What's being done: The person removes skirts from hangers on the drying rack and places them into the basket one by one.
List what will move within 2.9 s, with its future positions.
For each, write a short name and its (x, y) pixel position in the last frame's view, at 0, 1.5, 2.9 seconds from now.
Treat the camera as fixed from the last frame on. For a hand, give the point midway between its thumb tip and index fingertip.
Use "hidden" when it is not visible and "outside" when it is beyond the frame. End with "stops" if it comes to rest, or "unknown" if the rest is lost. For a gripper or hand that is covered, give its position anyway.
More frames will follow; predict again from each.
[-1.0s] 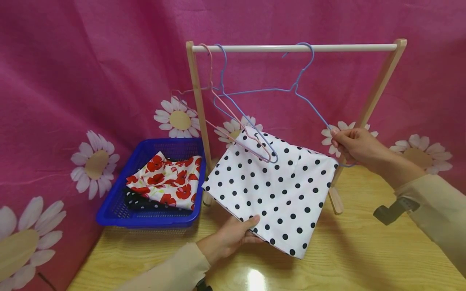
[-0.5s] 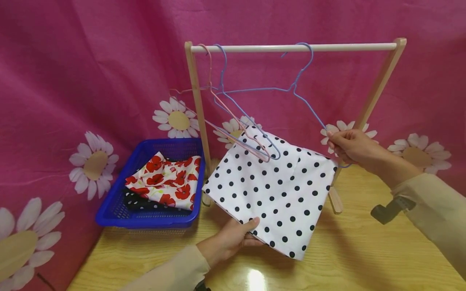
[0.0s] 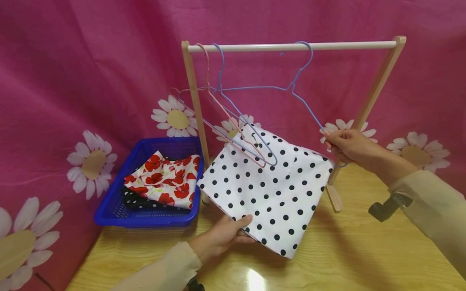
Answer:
left hand: (256, 213) (243, 214) (248, 216)

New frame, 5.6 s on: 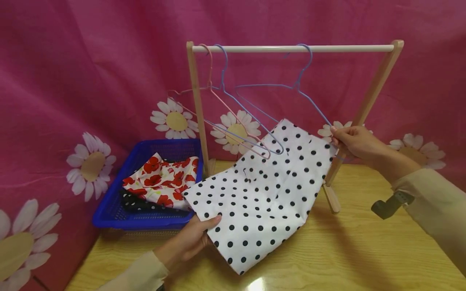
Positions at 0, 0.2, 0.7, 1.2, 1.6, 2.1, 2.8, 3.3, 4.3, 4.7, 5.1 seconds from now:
white skirt with black polka dots: (261, 198) (248, 223) (245, 217) (242, 214) (240, 209) (235, 204) (231, 198) (227, 194) (217, 184) (210, 177) (207, 171)
blue wire hanger: (294, 107) (293, 107) (293, 107) (292, 106) (292, 107) (292, 107) (291, 107) (290, 107) (289, 108) (286, 108) (284, 108)
left hand: (227, 208) (226, 202) (221, 191) (217, 186) (216, 179) (214, 173) (214, 166) (212, 161) (205, 153) (201, 146) (199, 142)
right hand: (331, 137) (331, 136) (330, 137) (329, 137) (328, 138) (328, 138) (329, 138) (327, 139) (327, 140) (324, 139) (322, 139)

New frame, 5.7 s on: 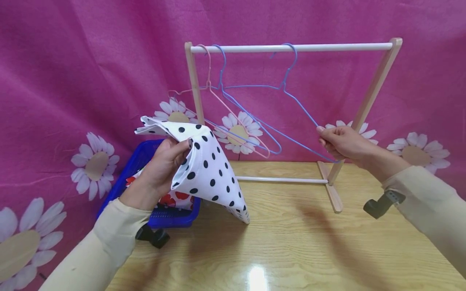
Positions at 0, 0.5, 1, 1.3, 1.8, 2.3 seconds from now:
white skirt with black polka dots: (205, 166) (204, 160) (204, 152) (204, 144) (203, 133) (194, 120)
blue wire hanger: (282, 108) (281, 108) (279, 108) (278, 108) (275, 108) (272, 108)
left hand: (199, 137) (196, 129) (196, 119) (196, 112) (194, 99) (179, 82)
right hand: (320, 138) (318, 138) (316, 138) (315, 137) (312, 136) (309, 136)

